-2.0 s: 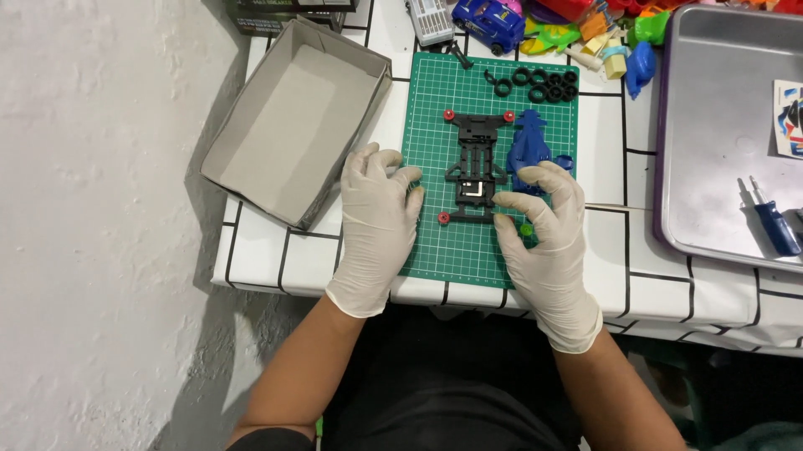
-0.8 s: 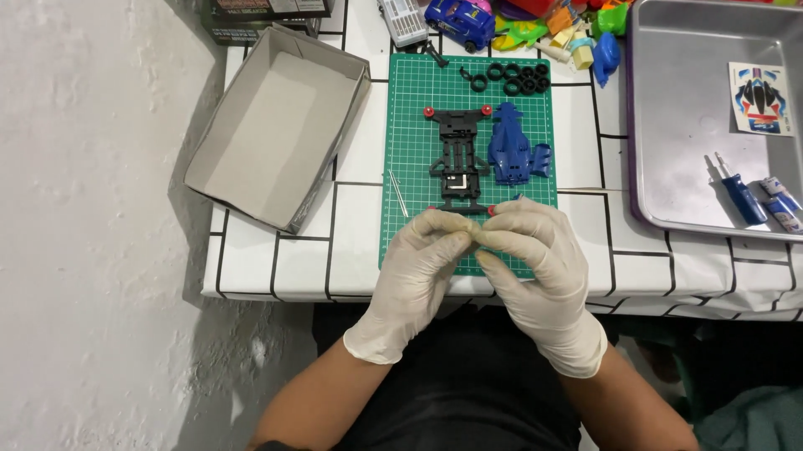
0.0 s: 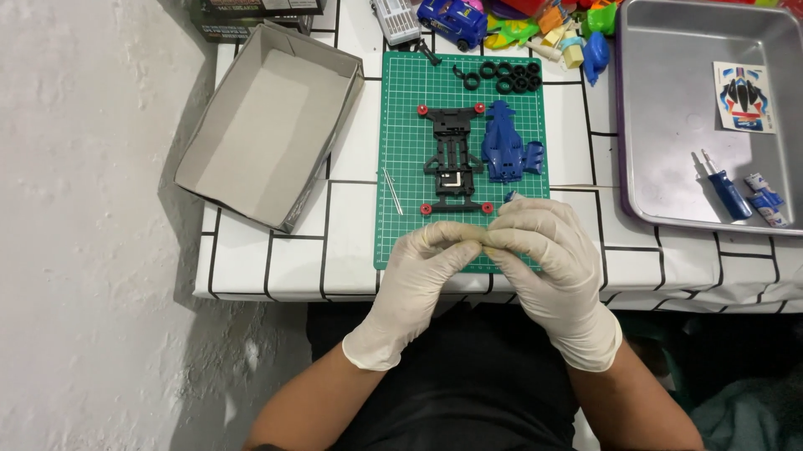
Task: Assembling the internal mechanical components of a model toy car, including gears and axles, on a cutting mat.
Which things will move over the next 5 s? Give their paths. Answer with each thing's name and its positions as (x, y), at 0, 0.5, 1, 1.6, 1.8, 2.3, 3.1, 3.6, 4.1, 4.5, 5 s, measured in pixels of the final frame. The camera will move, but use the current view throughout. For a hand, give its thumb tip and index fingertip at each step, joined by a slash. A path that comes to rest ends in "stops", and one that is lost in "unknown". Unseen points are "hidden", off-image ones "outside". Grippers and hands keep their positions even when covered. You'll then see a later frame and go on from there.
left hand: (489, 246)/(487, 232) (497, 237)/(498, 230) (467, 218)/(474, 176) (470, 214)/(479, 181) (470, 211)/(478, 180) (472, 211)/(479, 180) (472, 211)/(477, 180) (471, 214)/(478, 181) (472, 214)/(479, 180) (404, 160)/(407, 144) (398, 171)/(398, 176)
right hand: (479, 238)/(486, 237) (483, 241)/(490, 236) (494, 208)/(498, 198) (485, 205)/(486, 200) (486, 205)/(489, 200) (483, 207)/(486, 202) (486, 210)/(493, 208) (491, 220)/(497, 209) (499, 210)/(500, 187) (516, 183)/(540, 182) (546, 172)/(556, 182)

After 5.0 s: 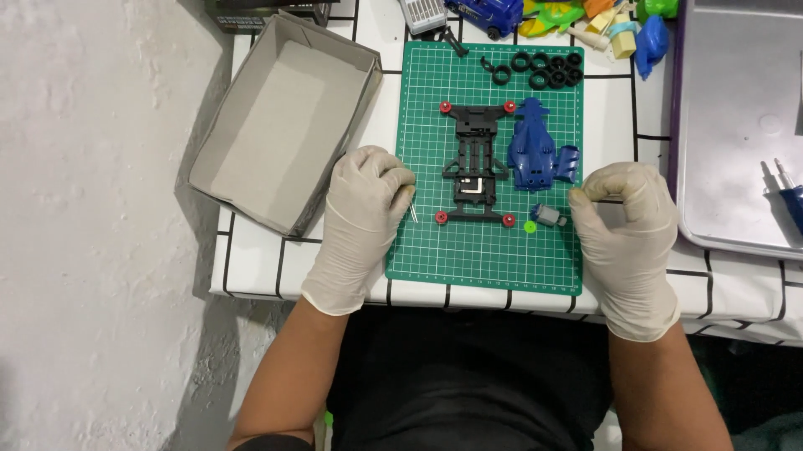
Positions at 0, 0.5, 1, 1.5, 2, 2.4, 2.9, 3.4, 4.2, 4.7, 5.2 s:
black toy car chassis with red rollers: (476, 160) (476, 160) (476, 160) (476, 160) (476, 160) (476, 160) (476, 160) (474, 150) (467, 144) stops
left hand: (412, 177)/(412, 182) (409, 164)/(412, 176) (419, 200)/(416, 198) (436, 218)/(433, 202) (442, 229)/(441, 201) (439, 230)/(440, 204) (438, 224)/(429, 208) (439, 213)/(431, 210) (435, 205)/(428, 201) (431, 204)/(436, 189) (433, 197)/(434, 189)
right hand: (577, 184)/(588, 198) (574, 187)/(588, 198) (457, 222)/(464, 204) (429, 219)/(427, 206) (431, 235)/(432, 227) (431, 230)/(433, 222) (446, 216)/(447, 210) (441, 215)/(441, 209) stops

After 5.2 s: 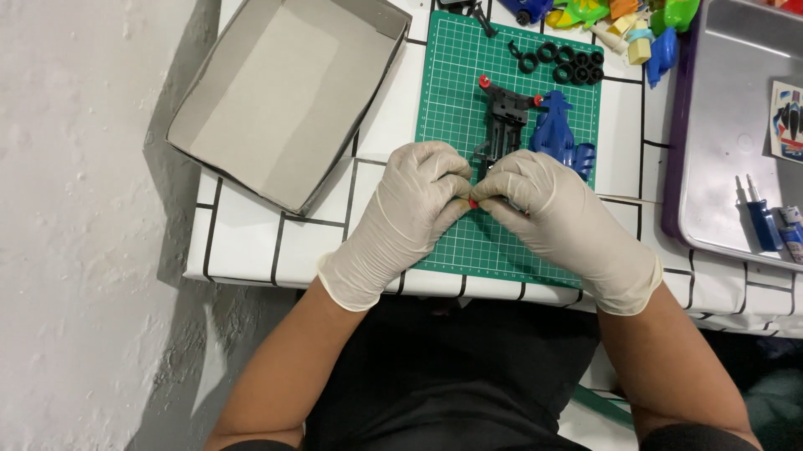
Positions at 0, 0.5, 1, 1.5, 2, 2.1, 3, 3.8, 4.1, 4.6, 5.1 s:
black toy car chassis with red rollers: (504, 130) (506, 128) (506, 126) (506, 125) (506, 127) (506, 127) (506, 122) (513, 123) (515, 124) (510, 148) (496, 148)
left hand: (483, 184)/(482, 175) (486, 189)/(483, 171) (485, 193)/(472, 195) (478, 195)/(473, 192) (481, 194)/(471, 195) (481, 194)/(471, 195) (482, 193)/(473, 194) (484, 193)/(480, 190) (478, 194)/(470, 195) (471, 196)/(472, 194) (435, 188)/(454, 195)
right hand: (482, 198)/(479, 196) (479, 199)/(484, 201) (477, 195)/(485, 192) (472, 189)/(488, 190) (479, 203)/(485, 190) (477, 198)/(487, 190) (473, 196)/(481, 190) (475, 198)/(482, 192) (470, 189)/(487, 191) (499, 220)/(511, 158) (491, 223)/(498, 167)

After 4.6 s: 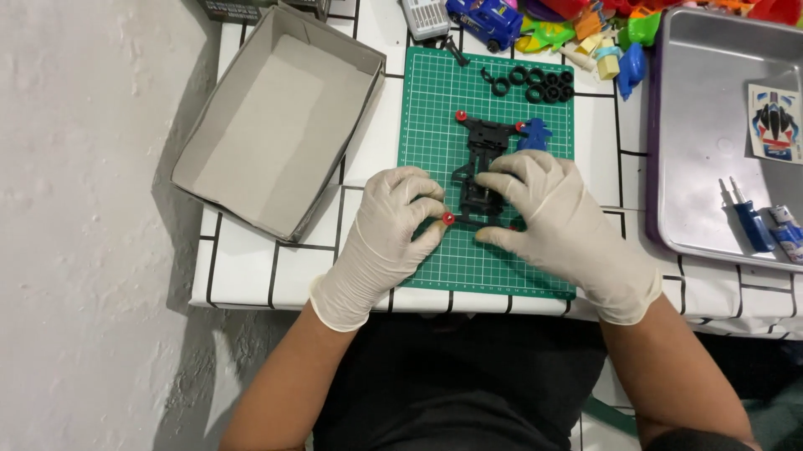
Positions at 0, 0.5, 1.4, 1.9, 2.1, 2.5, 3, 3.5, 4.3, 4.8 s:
blue toy car body shell: (533, 138) (533, 138) (533, 138) (533, 138) (533, 138) (533, 138) (533, 138) (544, 159) (561, 145) (565, 128)
small blue spoiler piece: (564, 172) (564, 172) (564, 172) (564, 172) (564, 172) (564, 172) (564, 171) (582, 147) (609, 125) (608, 110)
left hand: (445, 215)/(445, 213) (415, 209)/(434, 214) (521, 96)/(526, 81) (526, 173)/(547, 99) (524, 179)/(539, 87) (521, 188)/(530, 63) (516, 205)/(543, 125) (534, 204)/(554, 133) (554, 177)/(564, 124) (550, 143)/(583, 94)
right hand: (477, 235)/(482, 177) (471, 238)/(472, 186) (605, 88)/(610, 97) (577, 119)/(573, 99) (545, 184)/(563, 90) (539, 221)/(558, 98) (564, 190)/(564, 158) (579, 163)/(569, 132) (616, 116)/(589, 115) (629, 99)/(591, 98)

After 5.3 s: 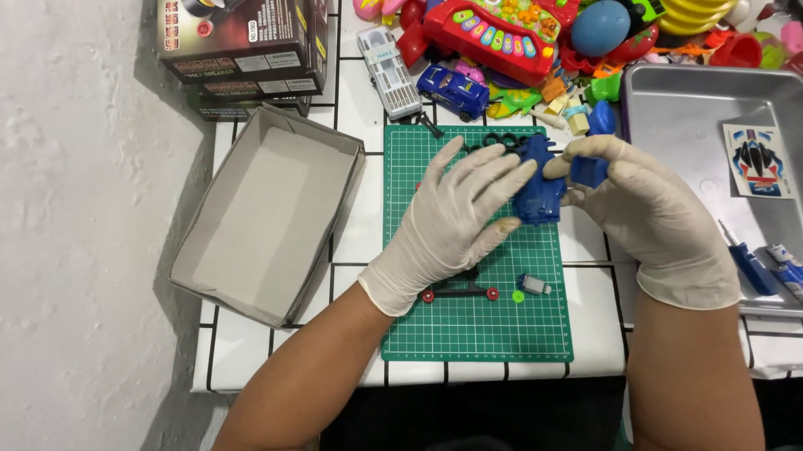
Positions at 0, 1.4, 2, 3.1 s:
blue toy car body shell: (538, 184) (436, 149) (437, 152) (452, 166)
small blue spoiler piece: (588, 170) (491, 184) (488, 177) (486, 176)
left hand: (522, 223)/(528, 167) (446, 161)/(438, 149) (456, 170)/(437, 140) (467, 187)/(458, 158)
right hand: (615, 165)/(570, 153) (484, 203)/(496, 183) (480, 196)/(489, 177) (483, 198)/(483, 180)

